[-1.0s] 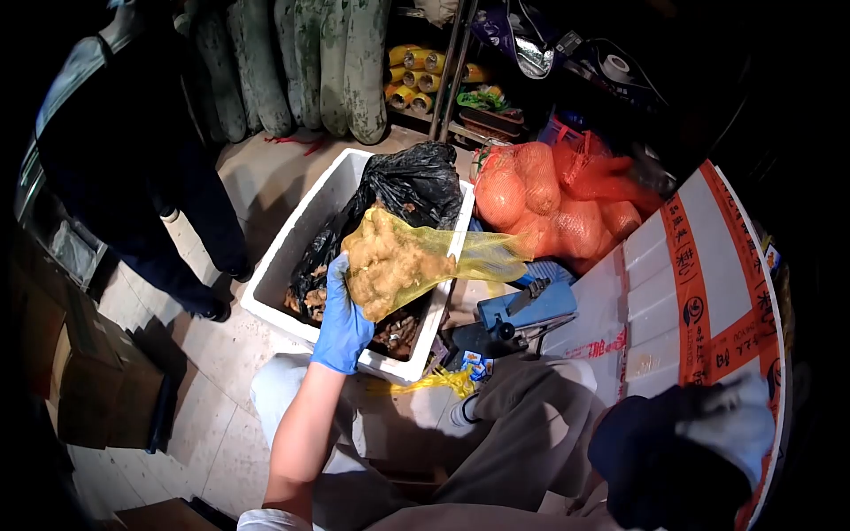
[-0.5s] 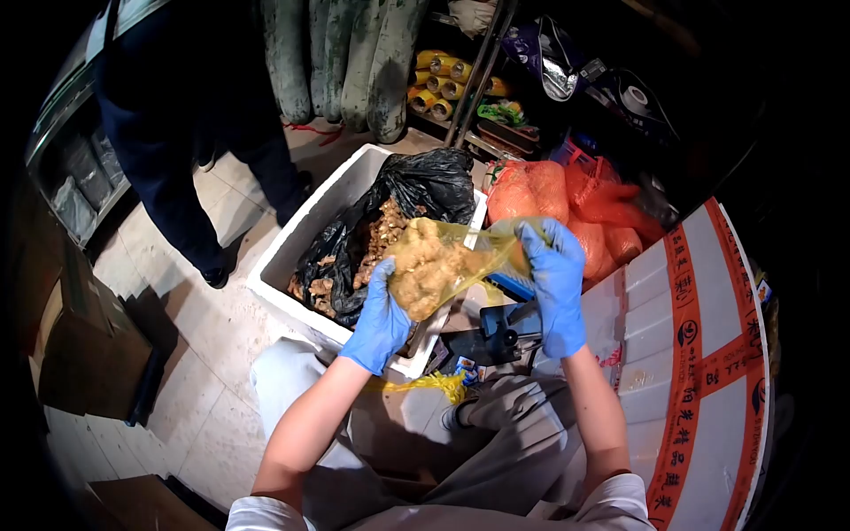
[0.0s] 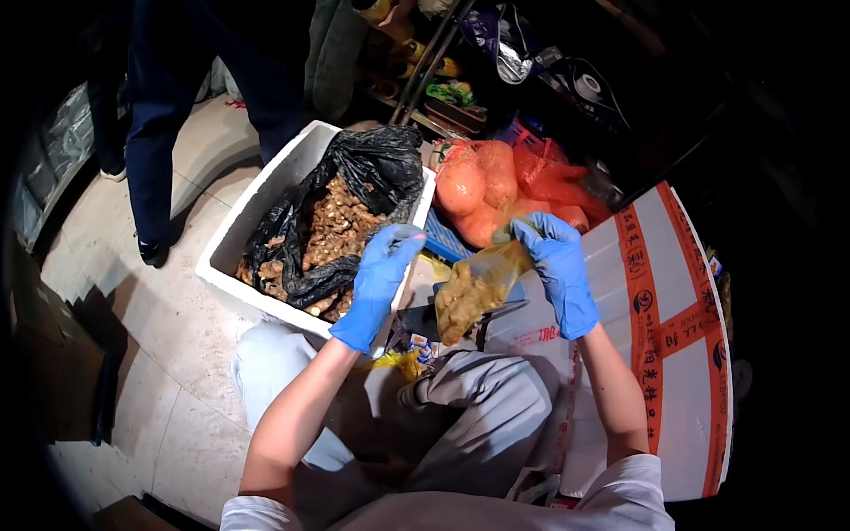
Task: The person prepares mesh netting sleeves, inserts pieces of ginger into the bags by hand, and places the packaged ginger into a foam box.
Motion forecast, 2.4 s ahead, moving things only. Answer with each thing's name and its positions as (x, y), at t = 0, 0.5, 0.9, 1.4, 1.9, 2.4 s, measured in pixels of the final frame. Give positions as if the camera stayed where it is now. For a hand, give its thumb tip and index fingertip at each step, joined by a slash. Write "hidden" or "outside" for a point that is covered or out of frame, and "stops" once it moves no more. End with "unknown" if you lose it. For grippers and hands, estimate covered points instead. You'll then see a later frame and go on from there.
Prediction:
yellow mesh bag of ginger: (473, 289) (471, 307) (435, 383) (444, 358) (432, 355) (425, 361)
left hand: (423, 242)/(420, 235) (475, 315)/(469, 315) (463, 337)/(456, 333) (461, 295)/(453, 300) (454, 365)/(488, 321) (436, 341)/(435, 331)
right hand: (514, 230)/(509, 229) (545, 266)/(532, 248) (434, 363)/(429, 344) (446, 339)/(443, 334) (427, 349)/(428, 339) (422, 358)/(417, 344)

